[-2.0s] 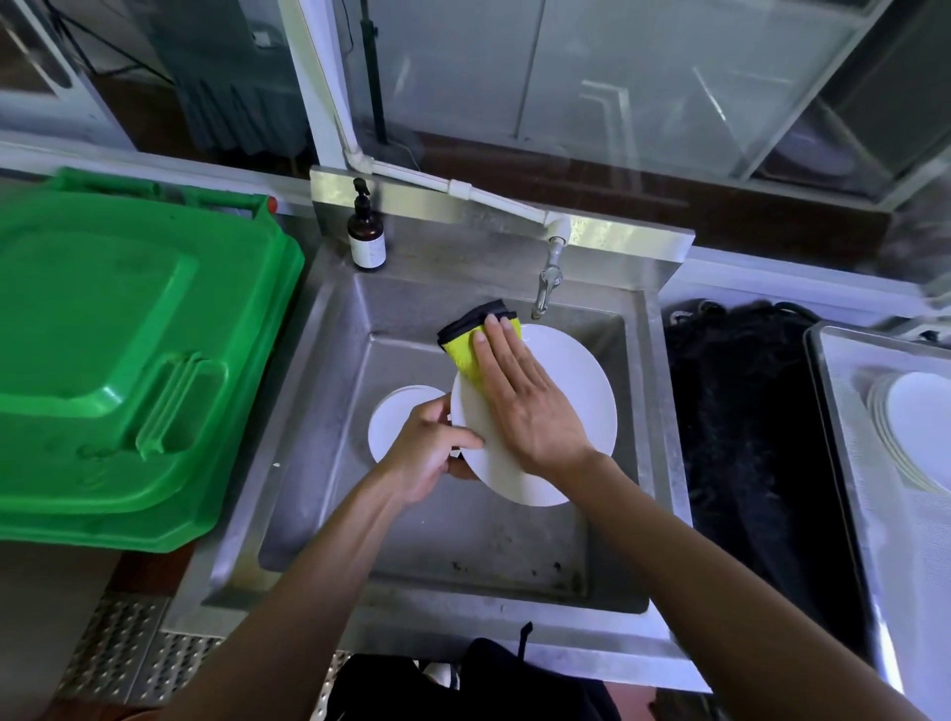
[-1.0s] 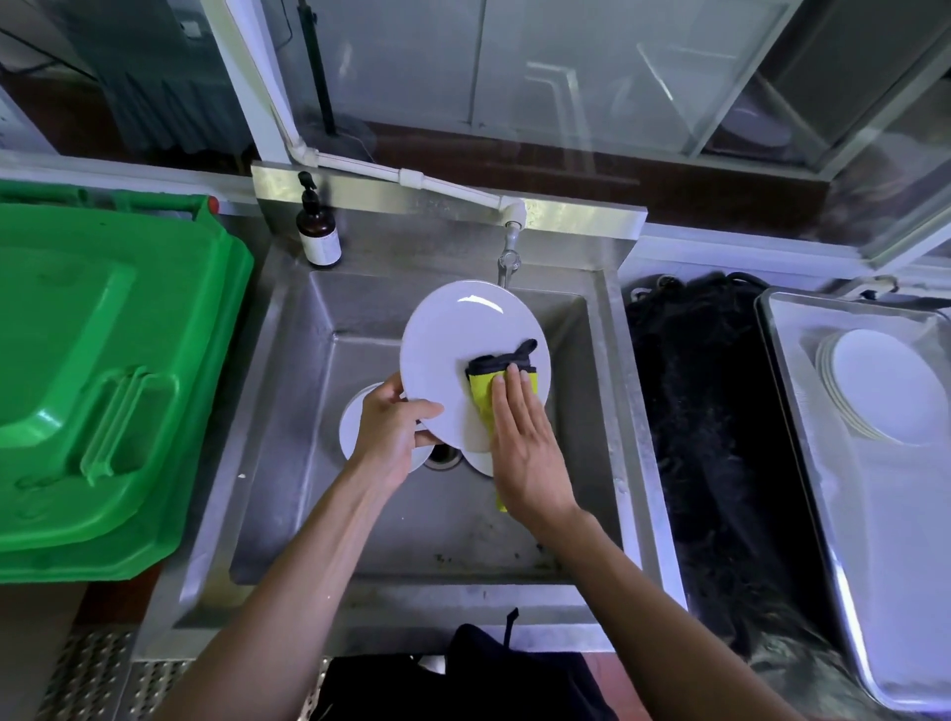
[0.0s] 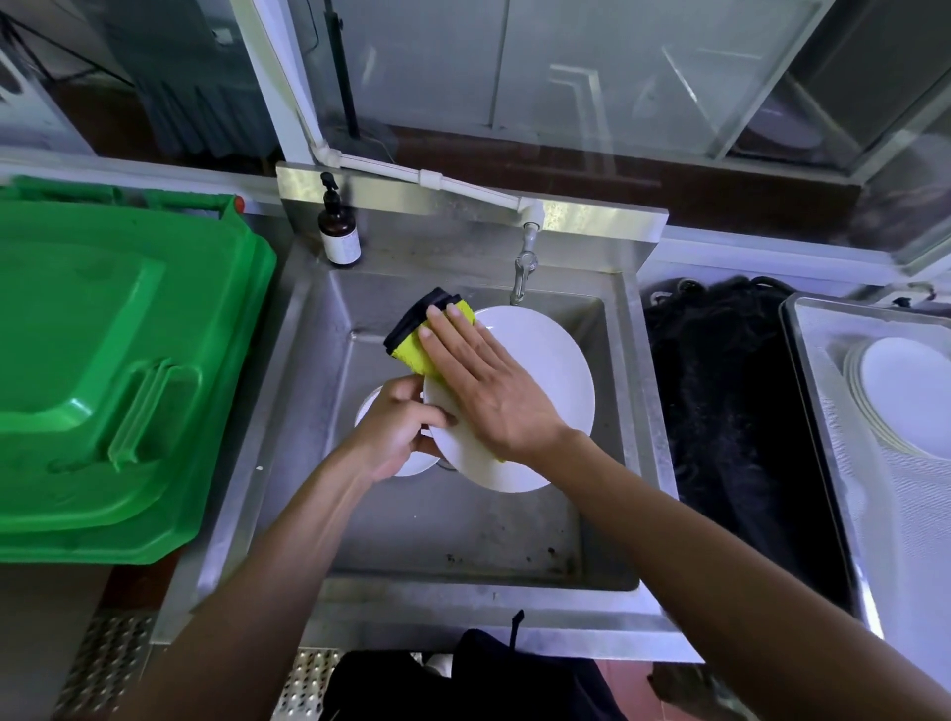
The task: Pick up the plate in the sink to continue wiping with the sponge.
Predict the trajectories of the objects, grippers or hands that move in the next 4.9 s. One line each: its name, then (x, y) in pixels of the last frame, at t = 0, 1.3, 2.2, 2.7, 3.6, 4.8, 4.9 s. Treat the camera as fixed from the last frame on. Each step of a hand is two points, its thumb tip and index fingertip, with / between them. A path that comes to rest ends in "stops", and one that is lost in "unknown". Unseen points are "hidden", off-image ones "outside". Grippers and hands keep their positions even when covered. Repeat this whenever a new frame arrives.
white round plate: (511, 398) (493, 351) (502, 361) (494, 392) (485, 401) (513, 381) (516, 383)
yellow and black sponge cloth: (429, 333) (487, 379) (579, 367) (565, 390) (551, 384) (571, 365) (571, 368)
left hand: (447, 426)/(462, 405) (465, 405)/(465, 381) (471, 412)/(470, 383) (451, 422)/(455, 394) (433, 415)/(456, 387) (445, 395)/(468, 417) (459, 369)/(490, 400)
right hand: (448, 381)/(438, 323) (486, 438)/(490, 376) (578, 375)/(607, 336) (577, 366)/(583, 325) (561, 398)/(570, 324) (577, 368)/(584, 336) (584, 377)/(585, 339)

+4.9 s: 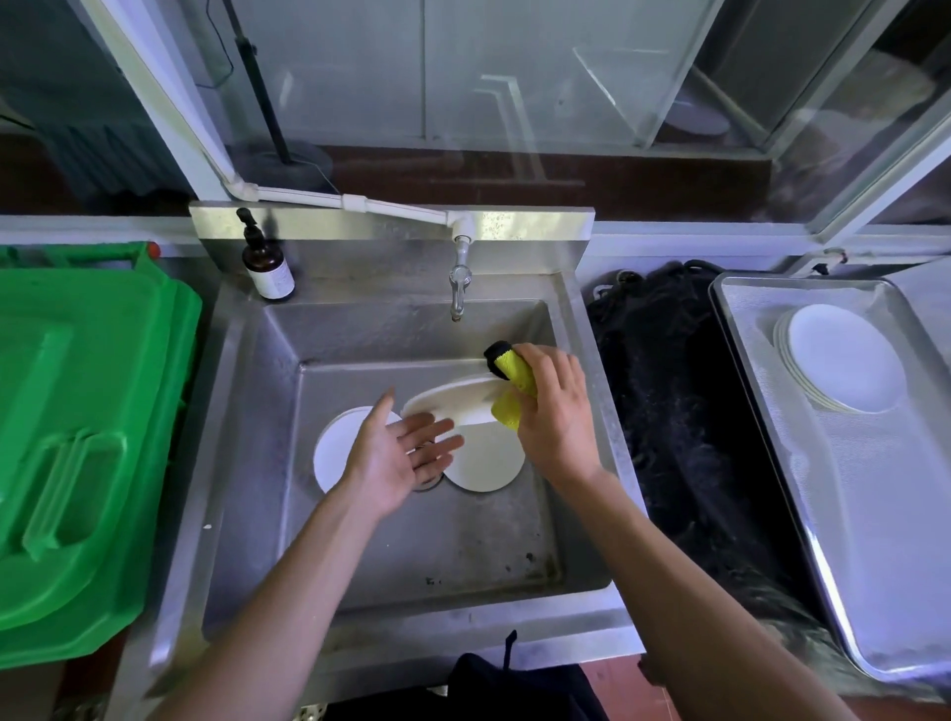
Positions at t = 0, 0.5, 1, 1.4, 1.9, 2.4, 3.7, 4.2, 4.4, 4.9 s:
white round plate: (458, 403) (484, 386) (475, 403) (493, 398) (494, 395) (492, 382) (550, 451) (551, 444) (552, 454) (538, 448)
yellow and black sponge cloth: (510, 381) (538, 402) (533, 416) (533, 413) (520, 417) (538, 398) (541, 380) (519, 425) (516, 425) (532, 375)
left hand: (400, 396)/(437, 422) (462, 391)/(467, 386) (470, 414)/(462, 394) (489, 420)/(482, 402) (491, 417)/(477, 396) (489, 413)/(477, 389) (535, 470)/(534, 446) (518, 480)/(538, 463) (533, 483)/(532, 463) (536, 477)/(526, 449)
right hand: (524, 387)/(520, 351) (551, 413)/(542, 370) (537, 413)/(529, 351) (540, 406)/(519, 378) (538, 459)/(520, 405) (554, 419)/(545, 375) (557, 405)/(525, 360) (537, 455)/(504, 419) (537, 456)/(507, 416) (550, 403)/(539, 360)

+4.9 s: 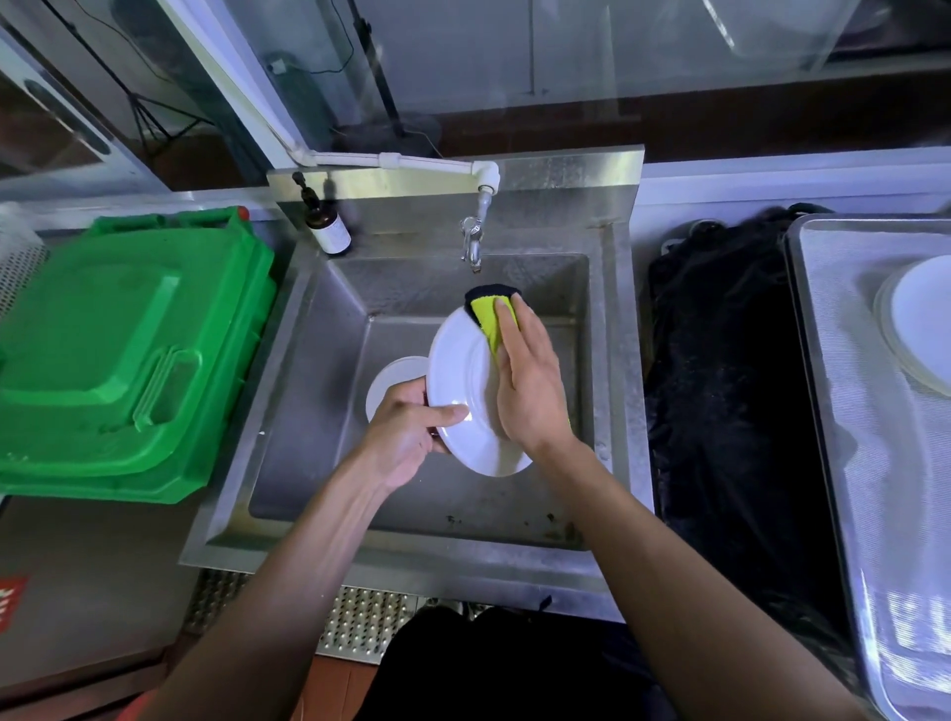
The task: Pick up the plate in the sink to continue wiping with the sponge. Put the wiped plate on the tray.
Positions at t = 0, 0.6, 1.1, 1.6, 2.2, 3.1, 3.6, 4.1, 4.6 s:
white round plate: (481, 389) (478, 383) (461, 347) (436, 334) (418, 345) (453, 347) (586, 292) (857, 292) outside
yellow and black sponge cloth: (495, 320) (518, 351) (474, 362) (474, 359) (487, 351) (504, 352) (703, 371) outside outside
left hand: (471, 415)/(474, 390) (469, 414)/(474, 393) (449, 365)/(458, 350) (417, 360)/(430, 343) (393, 370)/(405, 352) (434, 366)/(425, 366) (545, 319)/(599, 303) (780, 311)/(871, 307) (927, 356)/outside
right hand: (510, 349)/(505, 305) (526, 367)/(532, 331) (481, 387)/(480, 341) (470, 389)/(487, 346) (496, 347)/(509, 314) (520, 366)/(518, 315) (730, 362)/(733, 312) outside outside

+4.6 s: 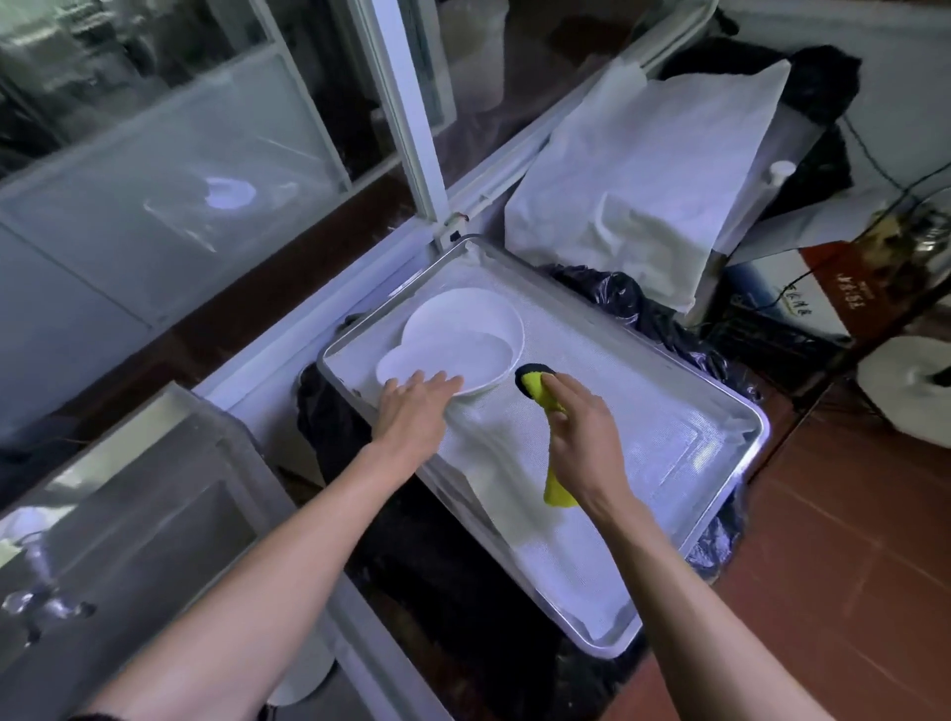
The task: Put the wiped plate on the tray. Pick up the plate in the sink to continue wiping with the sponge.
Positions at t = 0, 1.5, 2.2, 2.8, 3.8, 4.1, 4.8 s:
white round plate: (446, 363) (463, 334) stops
white round plate: (302, 666) (302, 666) (302, 666) (302, 666) (287, 638) (289, 642) (281, 657)
yellow and black sponge cloth: (548, 424) (480, 431) (177, 674) (173, 713) (259, 652) (267, 664) (266, 686)
left hand: (420, 407)/(456, 369) (417, 444)/(421, 430) (152, 711)/(165, 672) outside (243, 675)/(244, 667) (244, 691)/(246, 674) (255, 704)/(261, 673)
right hand: (569, 421)/(547, 406) (500, 421)/(457, 397) (185, 647)/(152, 629) (174, 698)/(157, 676) (267, 638)/(243, 626) (274, 648)/(251, 636) (274, 665)/(248, 654)

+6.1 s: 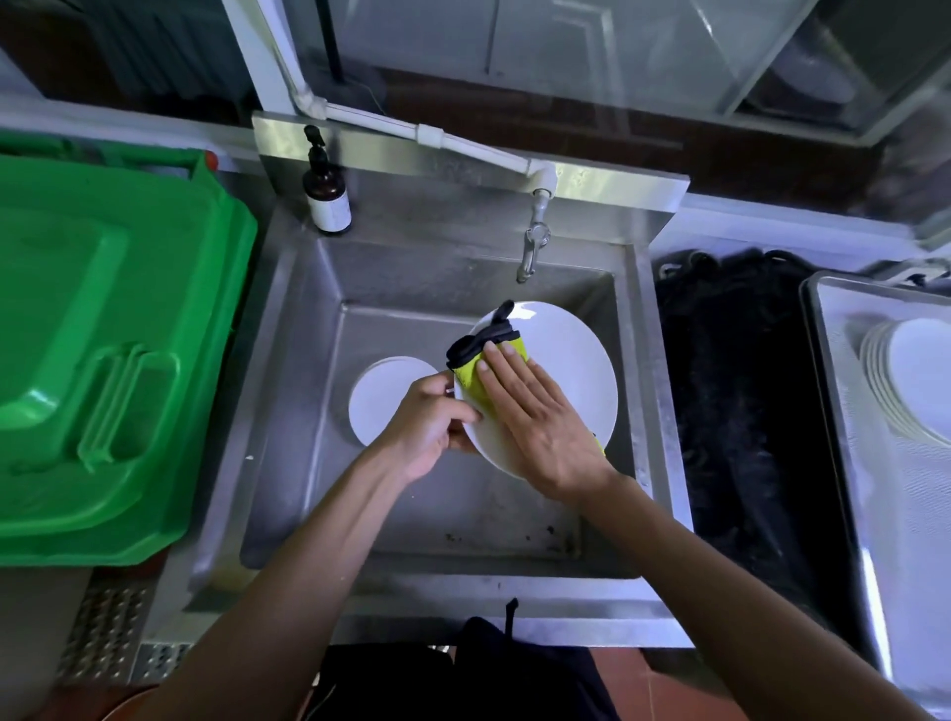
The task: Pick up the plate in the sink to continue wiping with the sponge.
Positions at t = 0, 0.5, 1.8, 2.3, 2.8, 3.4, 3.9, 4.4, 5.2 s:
white round plate: (538, 391) (527, 388) (491, 348) (506, 387) (491, 384) (485, 364) (480, 349) (481, 343) (479, 357)
yellow and black sponge cloth: (487, 361) (500, 305) (459, 350) (416, 315) (508, 303) (519, 341) (461, 371) (543, 378) (567, 350)
left hand: (475, 422)/(493, 395) (470, 416)/(484, 392) (435, 402)/(455, 365) (428, 427)/(454, 402) (434, 424)/(448, 398) (441, 421)/(448, 387) (430, 415)/(447, 372) (446, 422)/(447, 379) (426, 424)/(441, 387)
right hand: (507, 418)/(490, 361) (504, 355)/(506, 296) (478, 422)/(459, 345) (432, 373)/(418, 309) (524, 320)/(521, 270) (513, 375)/(516, 322) (468, 421)/(459, 358) (533, 411)/(554, 353) (580, 350)/(600, 303)

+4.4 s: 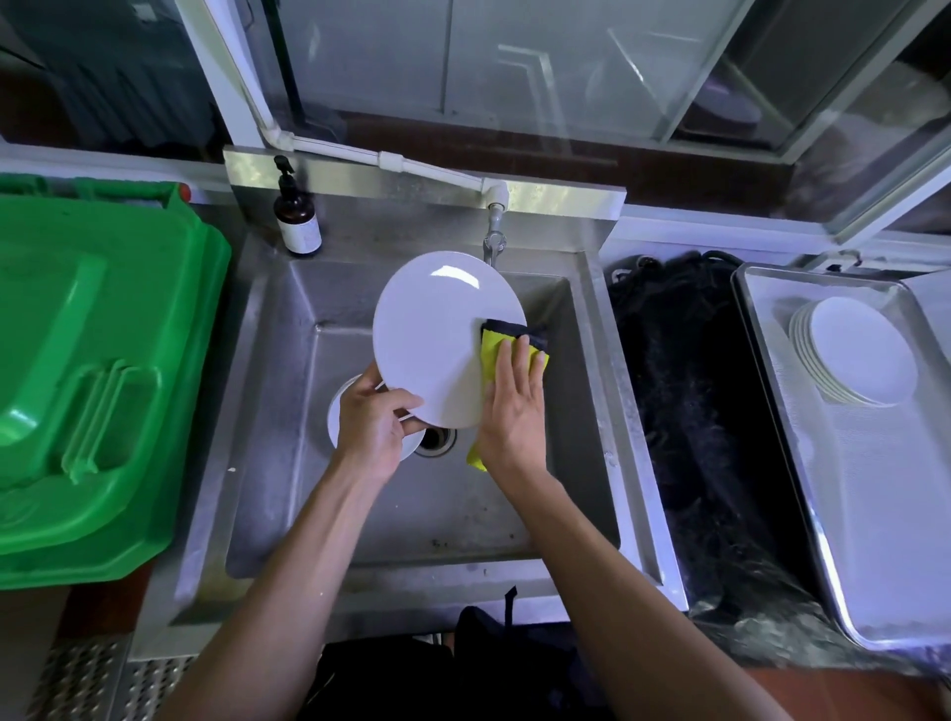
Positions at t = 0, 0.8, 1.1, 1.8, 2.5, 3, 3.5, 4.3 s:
white round plate: (450, 339) (449, 350) (449, 377) (437, 401) (477, 384) (482, 368) (467, 357) (459, 360)
yellow and black sponge cloth: (508, 364) (527, 337) (513, 351) (494, 365) (529, 363) (531, 370) (518, 397) (471, 371)
left hand: (422, 406)/(420, 368) (403, 408)/(414, 374) (398, 418)/(410, 395) (383, 413)/(421, 380) (402, 410)/(412, 405) (456, 358)/(469, 369) (438, 359)/(441, 353) (446, 382)/(449, 362)
right hand: (501, 395)/(516, 341) (538, 335)/(552, 294) (529, 329)/(535, 286) (491, 359)/(484, 310) (542, 360)/(540, 331) (548, 367)/(543, 336) (536, 404)/(533, 351) (488, 384)/(486, 348)

